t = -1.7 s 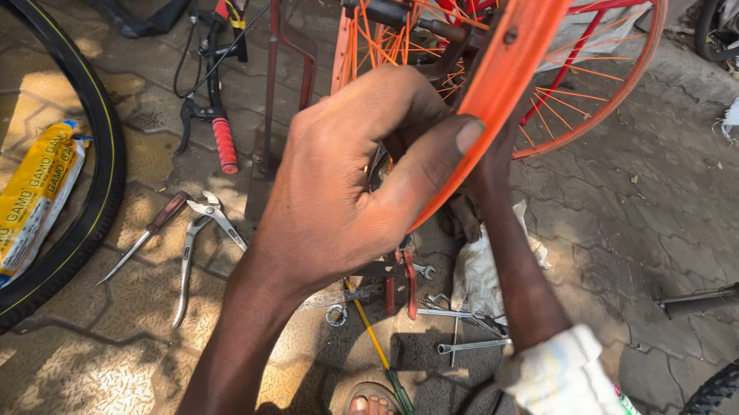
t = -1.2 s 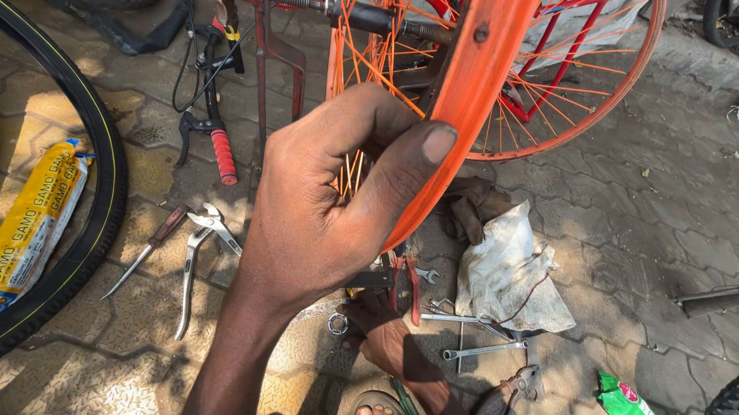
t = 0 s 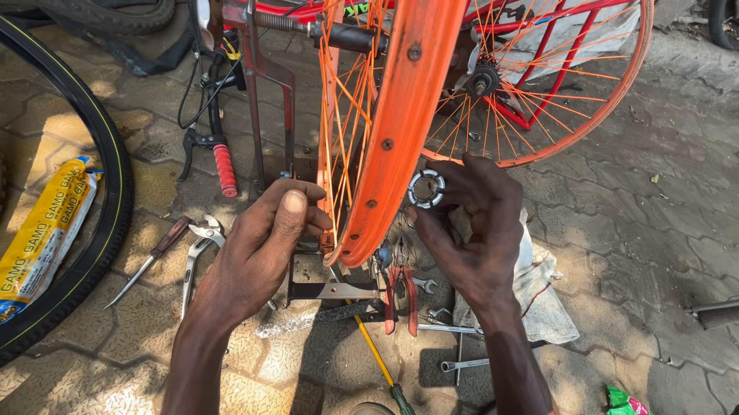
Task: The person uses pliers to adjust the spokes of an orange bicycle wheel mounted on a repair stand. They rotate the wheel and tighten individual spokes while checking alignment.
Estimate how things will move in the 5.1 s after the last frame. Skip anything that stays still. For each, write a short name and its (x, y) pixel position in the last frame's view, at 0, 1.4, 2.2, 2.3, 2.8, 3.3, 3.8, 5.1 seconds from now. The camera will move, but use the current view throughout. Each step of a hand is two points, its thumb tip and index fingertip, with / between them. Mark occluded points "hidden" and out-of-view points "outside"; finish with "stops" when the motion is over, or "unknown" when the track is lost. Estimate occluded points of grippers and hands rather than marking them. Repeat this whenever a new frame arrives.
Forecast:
orange bicycle wheel without tire: (385, 98) (377, 90) (380, 69) (381, 68) (382, 77) (381, 58) (385, 50) (385, 46)
round silver spoke wrench: (426, 188) (406, 194) (384, 43) (381, 18) outside outside hidden outside
left hand: (293, 195)/(323, 204) (326, 267)/(333, 246) (359, 233)/(358, 204) (362, 230)/(361, 202) (364, 219)/(362, 187) (362, 229)/(366, 201) (390, 206)/(352, 151) (388, 207)/(383, 204)
right hand: (414, 213)/(469, 158) (428, 198)/(408, 167) (388, 77)/(398, 27) (387, 72)/(395, 29) outside (382, 9)/(432, 34) (429, 44)/(461, 24) outside/(445, 3)

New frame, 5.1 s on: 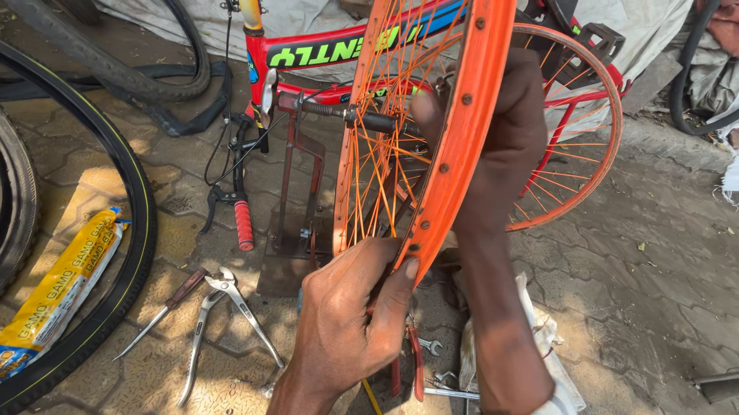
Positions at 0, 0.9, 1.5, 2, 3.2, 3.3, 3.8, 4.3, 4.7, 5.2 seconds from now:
round silver spoke wrench: (443, 90) (425, 117) (434, 126) (440, 107) (433, 94) (432, 98) (433, 104) (433, 109) (436, 101) (436, 107)
left hand: (411, 262)/(405, 259) (408, 264)/(402, 235) (409, 267)/(400, 277) (404, 268)/(395, 278) (403, 256)/(399, 223) (405, 256)/(399, 224) (415, 244)/(399, 201) (407, 262)/(403, 256) (411, 259)/(401, 266) (414, 258)/(399, 271)
right hand: (426, 90)/(466, 106) (439, 140)/(432, 102) (432, 115)/(463, 109) (443, 151)/(470, 145) (415, 111)/(454, 104) (409, 109)/(456, 115) (440, 126)/(475, 94) (443, 103)/(437, 71) (435, 122)/(458, 82) (428, 78)/(467, 102)

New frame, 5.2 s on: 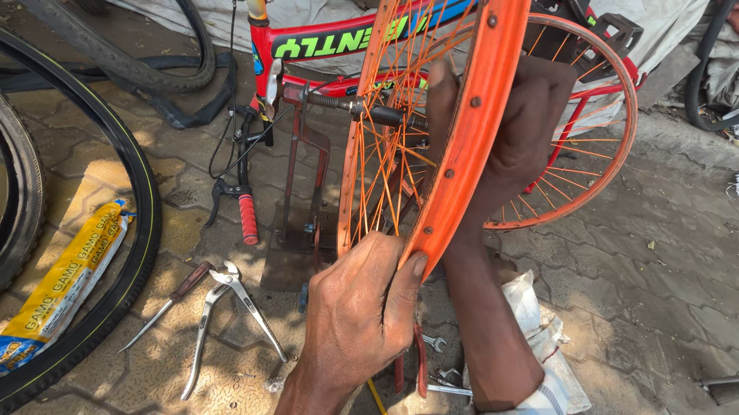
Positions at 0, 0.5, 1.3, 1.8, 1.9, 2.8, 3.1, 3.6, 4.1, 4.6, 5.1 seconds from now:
round silver spoke wrench: (439, 103) (439, 110) (425, 122) (424, 115) (431, 106) (429, 112) (430, 116) (430, 122) (426, 99) (433, 105) (425, 90)
left hand: (416, 255)/(401, 268) (412, 255)/(400, 268) (401, 267)/(391, 237) (401, 262)/(396, 265) (402, 261)/(397, 266) (407, 253)/(401, 259) (410, 252)/(401, 258) (409, 253)/(402, 267) (408, 258)/(401, 213) (408, 259)/(403, 213) (409, 252)/(405, 206)
right hand: (430, 74)/(470, 98) (406, 115)/(454, 121) (430, 149)/(439, 118) (414, 127)/(431, 106) (408, 122)/(437, 108) (439, 101)/(439, 80) (415, 97)/(464, 102) (418, 129)/(458, 133) (426, 135)/(441, 88) (426, 113)/(446, 66) (423, 107)/(451, 68)

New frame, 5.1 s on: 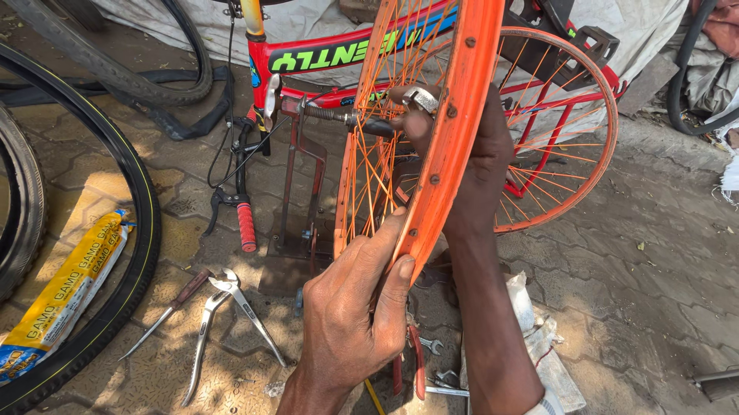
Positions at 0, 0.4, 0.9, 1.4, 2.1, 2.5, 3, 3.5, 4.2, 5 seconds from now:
round silver spoke wrench: (421, 100) (423, 102) (425, 104) (427, 107) (436, 130) (432, 126) hidden hidden (424, 124) (429, 122)
left hand: (408, 256)/(404, 212) (403, 257)/(393, 207) (411, 260)/(406, 217) (405, 251)/(403, 210) (415, 261)/(412, 222) (409, 256)/(410, 217) (407, 257)/(408, 219) (418, 257)/(390, 206) (409, 257)/(401, 221) (414, 259)/(406, 224)
right hand: (420, 117)/(445, 80) (436, 127)/(434, 102) (431, 119)/(458, 113) (417, 101)/(455, 89) (427, 135)/(453, 134) (420, 140)/(466, 97) (480, 98)/(444, 102) (433, 142)/(473, 122) (436, 132)/(417, 111) (433, 139)/(455, 98)

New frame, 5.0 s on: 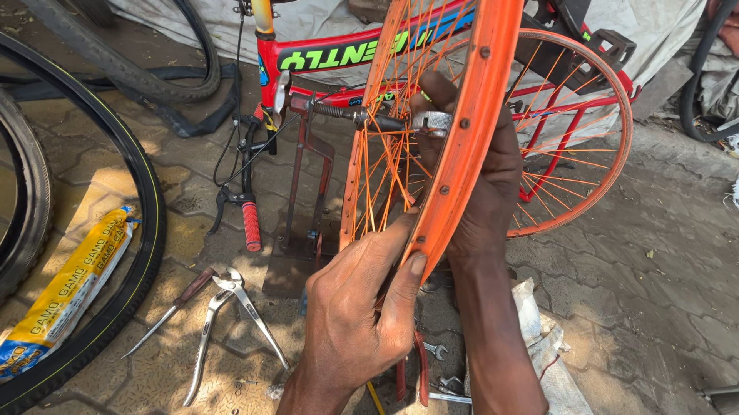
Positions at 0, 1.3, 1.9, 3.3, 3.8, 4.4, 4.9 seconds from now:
round silver spoke wrench: (433, 122) (432, 141) (431, 142) hidden (441, 132) (434, 122) (432, 117)
left hand: (416, 260)/(409, 225) (414, 264)/(408, 233) (410, 268)/(404, 233) (414, 257)/(400, 215) (406, 262)/(408, 225) (416, 247)/(415, 221) (434, 213)/(408, 180)
right hand: (436, 139)/(459, 98) (412, 142)/(429, 97) (458, 153)/(445, 119) (429, 163)/(453, 128) (453, 139)/(431, 125) (435, 145)/(458, 132) (446, 127)/(465, 116)

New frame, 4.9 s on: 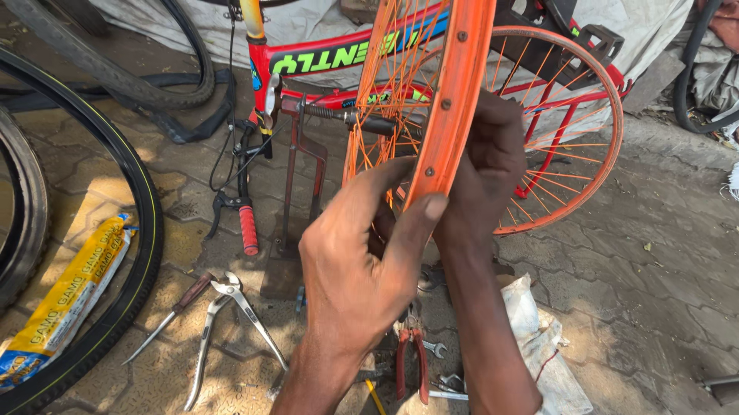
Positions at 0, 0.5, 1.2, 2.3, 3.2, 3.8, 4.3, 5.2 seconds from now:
left hand: (426, 208)/(400, 176) (406, 240)/(401, 201) (409, 244)/(405, 205) (432, 203)/(380, 134) (428, 196)/(385, 134) (439, 162)/(392, 120) (420, 226)/(411, 190) (416, 241)/(408, 209)
right hand: (437, 123)/(456, 111) (426, 100)/(422, 71) (411, 96)/(455, 107) (451, 106)/(427, 102) (437, 107)/(440, 86) (451, 111)/(462, 102) (452, 125)/(437, 115) (436, 120)/(398, 100)

